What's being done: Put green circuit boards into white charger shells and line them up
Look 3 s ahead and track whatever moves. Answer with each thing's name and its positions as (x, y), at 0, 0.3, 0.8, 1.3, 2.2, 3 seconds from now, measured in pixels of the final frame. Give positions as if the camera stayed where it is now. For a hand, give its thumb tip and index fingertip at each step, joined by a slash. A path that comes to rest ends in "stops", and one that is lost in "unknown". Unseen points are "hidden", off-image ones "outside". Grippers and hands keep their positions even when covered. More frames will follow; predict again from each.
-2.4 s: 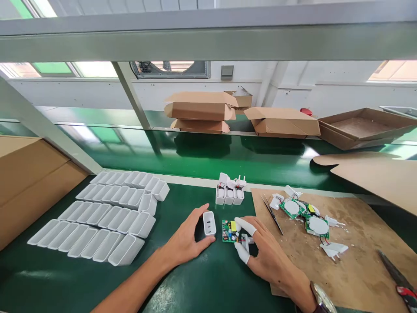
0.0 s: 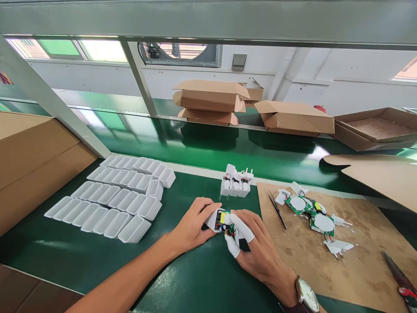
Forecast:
white charger shell: (213, 220) (213, 221) (209, 222) (213, 218) (214, 221) (226, 230)
left hand: (217, 223)/(223, 204) (220, 227)/(224, 205) (219, 228)/(221, 202) (220, 230)/(219, 201) (218, 226)/(219, 212) (225, 238)/(224, 215)
right hand: (235, 231)/(230, 213) (233, 232)/(227, 214) (231, 231)/(218, 219) (235, 229)/(223, 223) (230, 230)/(222, 219) (231, 222)/(219, 222)

